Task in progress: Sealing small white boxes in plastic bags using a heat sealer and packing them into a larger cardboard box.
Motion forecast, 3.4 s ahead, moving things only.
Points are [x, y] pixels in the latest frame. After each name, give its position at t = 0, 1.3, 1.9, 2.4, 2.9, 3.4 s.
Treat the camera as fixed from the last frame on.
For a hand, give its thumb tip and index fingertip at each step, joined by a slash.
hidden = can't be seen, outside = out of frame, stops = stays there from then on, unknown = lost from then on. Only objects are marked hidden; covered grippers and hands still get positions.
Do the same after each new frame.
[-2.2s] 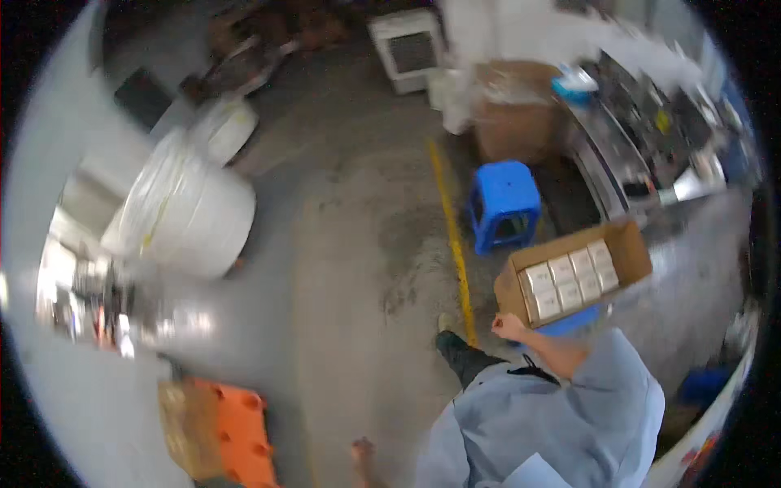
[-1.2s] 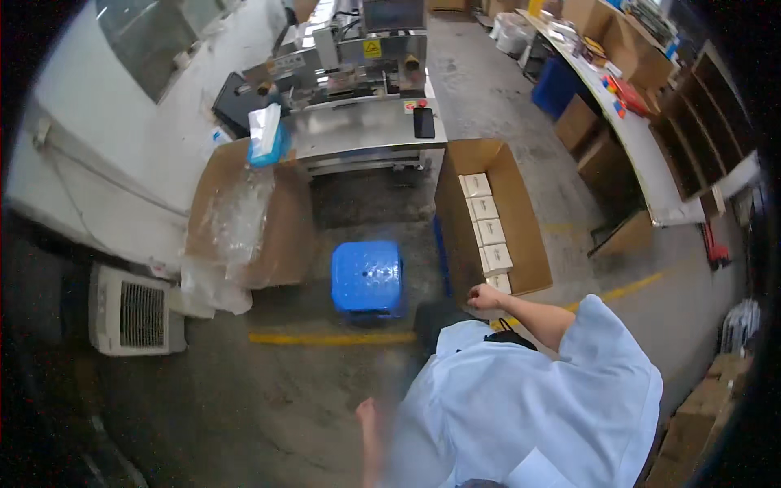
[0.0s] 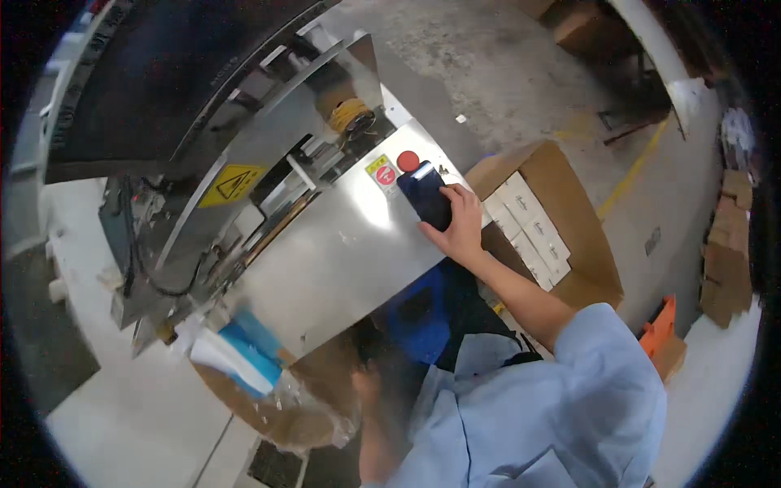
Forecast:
clear plastic bag: hidden [228, 343] [212, 385] [381, 360] [365, 342] [324, 290]
left hand: [374, 358]/[362, 360] [214, 345]/[201, 346] [218, 396]/[211, 385] [361, 354]/[365, 355] [365, 343]/[361, 332] [286, 292]/[285, 289]
right hand: [429, 221]/[447, 187] [464, 172]/[470, 154] [448, 247]/[451, 228] [381, 351]/[383, 343] [373, 337]/[372, 327] [326, 256]/[328, 250]

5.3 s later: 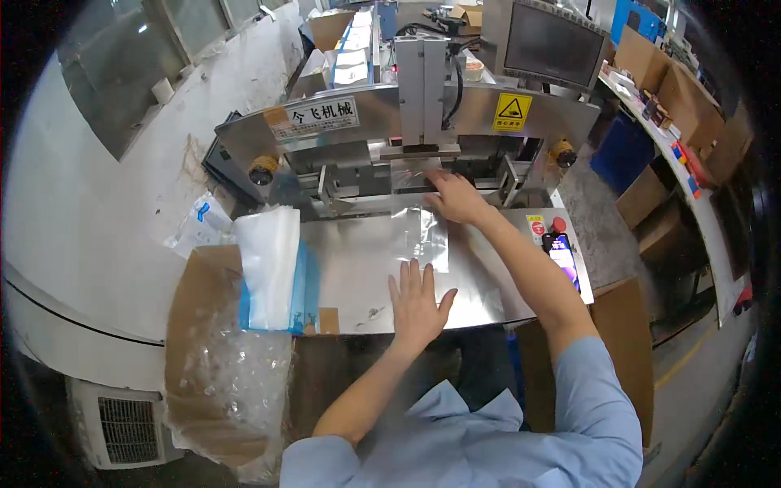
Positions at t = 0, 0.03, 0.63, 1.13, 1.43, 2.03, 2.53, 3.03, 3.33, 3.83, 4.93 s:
small white box: hidden hidden hidden [426, 223] [426, 223] [419, 221] [464, 269] [508, 306] [488, 333] [578, 373] [559, 458]
left hand: [452, 291]/[426, 267] [452, 291]/[426, 266] [448, 294]/[424, 268] [424, 284]/[388, 262] [421, 284]/[388, 263] [389, 211]/[383, 211] [385, 187]/[388, 192] [214, 374]/[207, 362] [445, 322]/[449, 304] [533, 338]/[534, 306] [468, 297]/[461, 272]
right hand: [429, 197]/[429, 173] [429, 197]/[429, 173] [423, 186]/[423, 158] [435, 182]/[440, 164] [468, 238]/[469, 222] [438, 225]/[448, 210] [474, 268]/[471, 242] [517, 328]/[525, 293] [517, 352]/[507, 344] [561, 382]/[563, 346] [553, 451]/[551, 442]

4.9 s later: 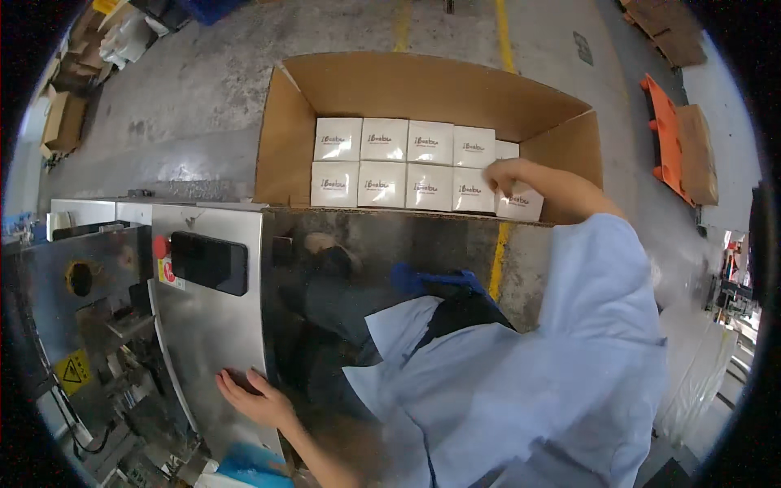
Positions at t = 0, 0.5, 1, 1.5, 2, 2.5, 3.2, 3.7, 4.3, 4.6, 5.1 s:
small white box: [520, 201] [512, 196] [512, 160] [517, 170] [508, 182] [511, 198] hidden hidden hidden hidden hidden
clear plastic bag: hidden hidden hidden hidden hidden hidden [241, 474] outside [294, 451] [282, 446] [277, 428]
left hand: [246, 374]/[223, 373] [246, 375]/[224, 374] [244, 377]/[222, 376] [245, 375]/[222, 374] [242, 380]/[220, 380] [242, 378]/[220, 377] [238, 483]/outside outside [269, 459]/[269, 447] [262, 436]/[274, 434] [268, 438]/[263, 429]
right hand: [507, 196]/[495, 191] [507, 207]/[493, 190] [517, 158]/[530, 147] [527, 169]/[536, 174] [501, 165]/[504, 151] [515, 202]/[502, 187] [382, 150]/[369, 135] [230, 402]/[190, 401] [255, 442]/[256, 433] [244, 433]/[235, 438] [268, 415]/[257, 411]

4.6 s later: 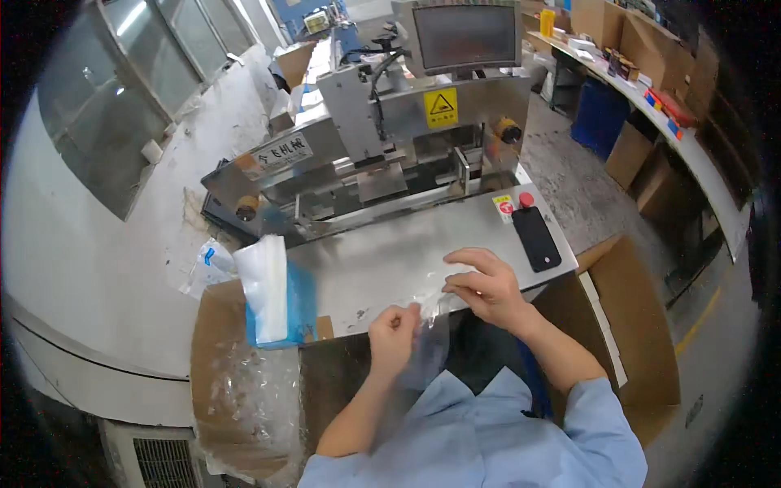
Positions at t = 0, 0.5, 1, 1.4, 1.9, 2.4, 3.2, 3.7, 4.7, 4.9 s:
clear plastic bag: [428, 329] [440, 322] [406, 287] [395, 205] [393, 230] [398, 232] [402, 233] hidden hidden hidden
small white box: hidden hidden hidden hidden hidden hidden [382, 219] [382, 219] [433, 278] [454, 269]
left hand: [414, 309]/[417, 320] [427, 315]/[427, 308] [382, 257]/[379, 264] [380, 199]/[372, 201] [423, 283]/[403, 260] [423, 282]/[403, 262] [398, 285]/[360, 269] [391, 286]/[361, 271] [419, 277]/[408, 258] [401, 227]/[397, 229]
right hand: [453, 292]/[457, 283] [452, 311]/[456, 301] [442, 255]/[445, 256] [414, 179]/[419, 184] [399, 209]/[398, 187] [395, 203]/[398, 183] [388, 187]/[397, 177] [440, 228]/[441, 216] [452, 277]/[436, 237] [467, 282]/[459, 247]

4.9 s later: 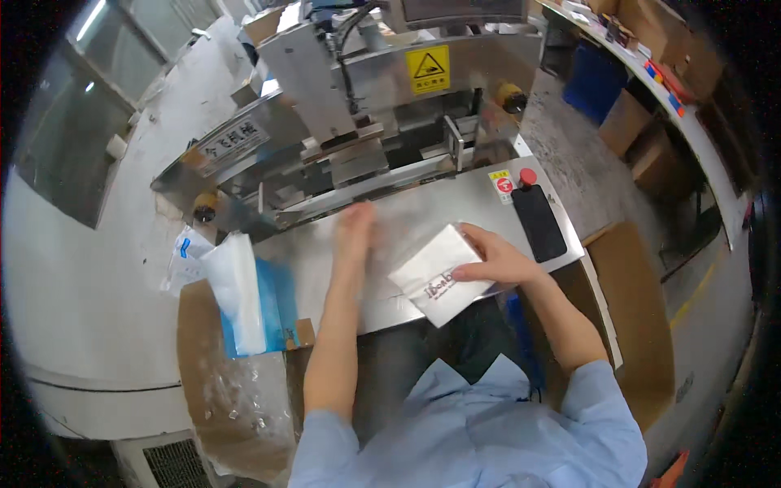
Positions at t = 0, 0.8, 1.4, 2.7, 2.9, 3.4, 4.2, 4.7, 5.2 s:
small white box: [442, 276] [628, 376] [613, 377] hidden hidden hidden hidden hidden hidden
clear plastic bag: hidden hidden hidden hidden hidden hidden [226, 297] [228, 307] [370, 295]
left hand: [376, 211]/[371, 211] [153, 293]/[123, 294] [201, 300]/[173, 295] unknown
right hand: [457, 280]/[445, 235] [628, 373]/[628, 367] [600, 388]/[603, 384] unknown

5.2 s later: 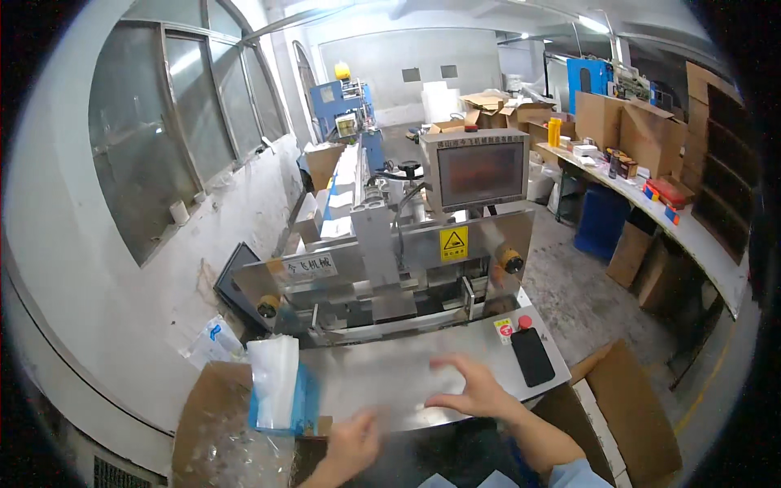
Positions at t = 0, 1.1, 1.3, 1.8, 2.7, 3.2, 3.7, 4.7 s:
clear plastic bag: [393, 403] [414, 404] [410, 380] [401, 355] [407, 343] [404, 343] hidden hidden
small white box: hidden hidden hidden hidden hidden hidden [403, 345] [420, 356]
left hand: [375, 418]/[378, 413] [394, 382]/[392, 383] [387, 350]/[384, 356] [380, 324]/[378, 314] [422, 398]/[398, 379] [405, 394]/[373, 380] [391, 396]/[367, 381] [379, 340]/[385, 348]
right hand: [440, 381]/[447, 360] [444, 379]/[442, 377] [430, 343]/[431, 344] [414, 327]/[415, 320] [407, 319]/[410, 305] [406, 311]/[407, 301] [446, 363]/[449, 348] [429, 358]/[441, 342]

